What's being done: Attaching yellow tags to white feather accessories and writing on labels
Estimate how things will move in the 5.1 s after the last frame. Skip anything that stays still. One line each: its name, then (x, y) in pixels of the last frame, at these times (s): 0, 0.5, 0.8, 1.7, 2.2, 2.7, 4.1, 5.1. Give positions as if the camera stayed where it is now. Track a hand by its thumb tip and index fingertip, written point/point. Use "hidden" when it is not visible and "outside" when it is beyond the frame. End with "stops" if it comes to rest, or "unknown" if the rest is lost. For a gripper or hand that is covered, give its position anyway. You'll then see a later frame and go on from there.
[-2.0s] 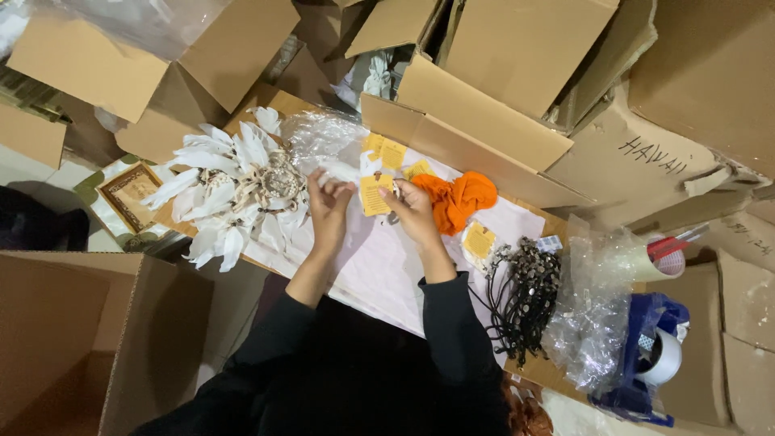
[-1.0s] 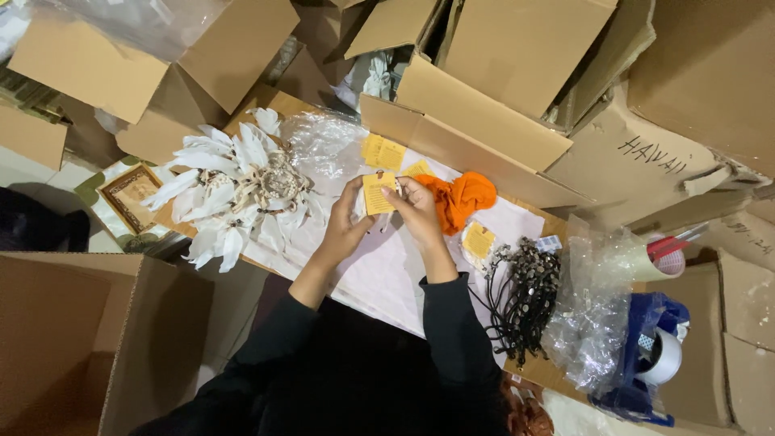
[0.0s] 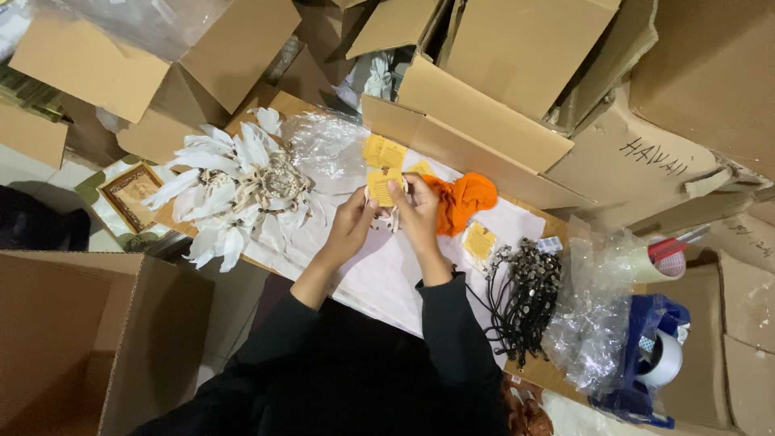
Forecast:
white feather accessory with yellow tag: (385, 196) (393, 191) (410, 191) (416, 189) (425, 184) (406, 181) (442, 205) (453, 262)
small clear plastic bag: hidden hidden hidden (335, 150) (344, 161) (382, 178) (422, 193) (434, 241)
left hand: (375, 201)/(383, 181) (373, 201)/(362, 175) (355, 189)/(348, 168) (324, 156)/(325, 151) (331, 152)/(333, 144) (376, 186)/(378, 179) (309, 140)/(297, 122) (385, 204)/(392, 174)
right hand: (384, 183)/(387, 176) (399, 177)/(396, 170) (418, 172)/(415, 164) (425, 171)/(424, 163) (434, 170)/(454, 156) (397, 178)/(393, 178) (448, 199)/(440, 214) (473, 251)/(465, 258)

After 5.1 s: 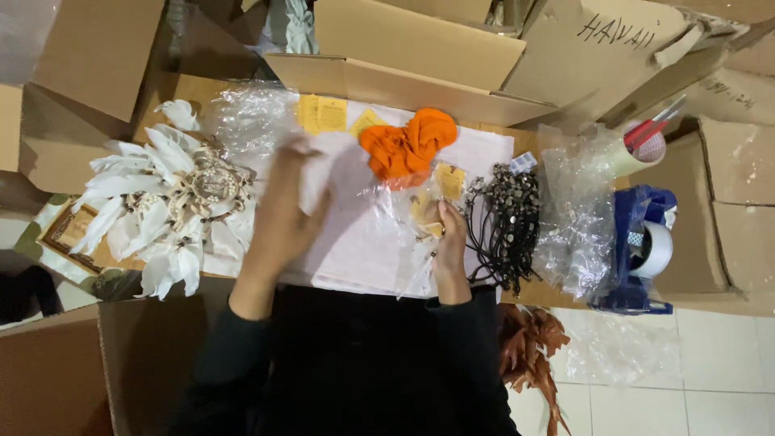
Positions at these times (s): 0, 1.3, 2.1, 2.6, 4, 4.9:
white feather accessory with yellow tag: (427, 222) (432, 224) (387, 255) (383, 260) (401, 250) (411, 242)
small clear plastic bag: (402, 206) (382, 223) (379, 222) (395, 227) (399, 214) (397, 211)
left hand: (328, 190)/(323, 155) (345, 228)/(346, 224) (350, 230)/(355, 228) (363, 244)/(367, 229) (396, 250)/(400, 244) (409, 255)/(411, 259)
right hand: (445, 204)/(438, 214) (441, 212)/(434, 211) (393, 266)/(399, 238) (384, 266)/(386, 244) (402, 252)/(405, 238) (418, 247)/(432, 233)

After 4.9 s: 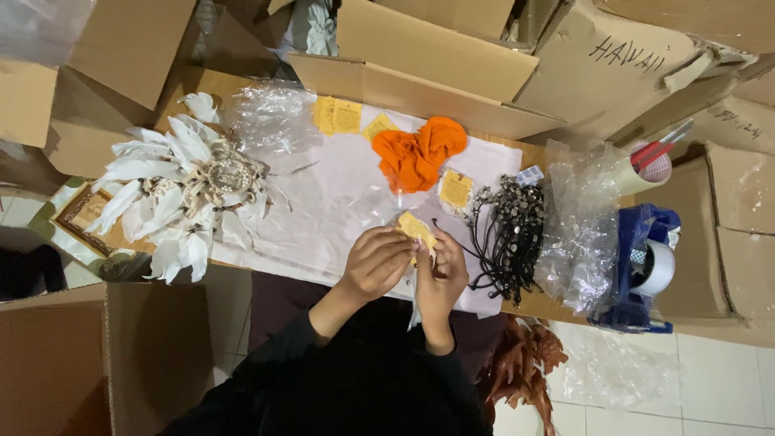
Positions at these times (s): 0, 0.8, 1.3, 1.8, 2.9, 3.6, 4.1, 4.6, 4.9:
white feather accessory with yellow tag: (417, 240) (412, 239) (414, 237) (417, 237) (408, 228) (384, 244) (392, 238) (399, 230) (397, 222)
small clear plastic bag: (406, 208) (408, 200) (411, 199) (413, 201) (404, 216) (377, 240) (385, 241) (389, 239) (392, 243)
left hand: (415, 250)/(417, 254) (412, 243)/(411, 247) (401, 242)/(406, 245) (384, 230)/(374, 224) (408, 254)/(407, 262) (386, 269)/(392, 206) (383, 241)/(400, 214) (386, 245)/(399, 217) (388, 257)/(407, 227)
right hand: (423, 245)/(437, 233) (419, 246)/(427, 231) (428, 241)/(427, 231) (429, 242)/(433, 231) (422, 251)/(425, 229) (403, 259)/(393, 231) (383, 275)/(412, 229) (407, 244)/(426, 232) (415, 227)/(409, 222)

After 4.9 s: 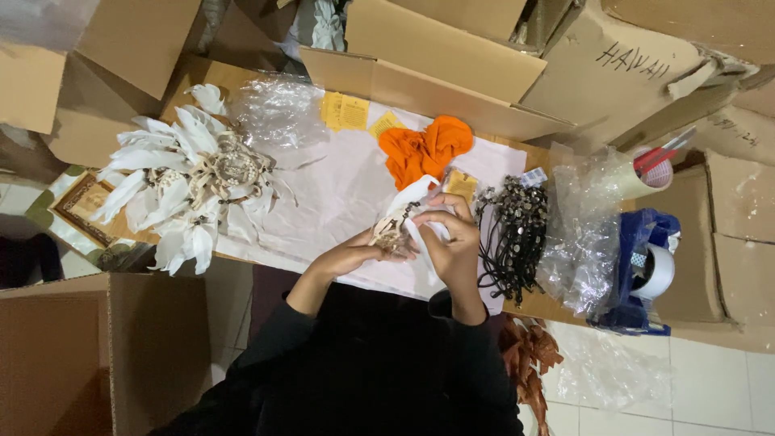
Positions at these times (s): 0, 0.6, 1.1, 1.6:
right hand: (419, 225)/(414, 221) (410, 239)/(425, 225) (404, 205)/(442, 184) (419, 200)/(436, 193)

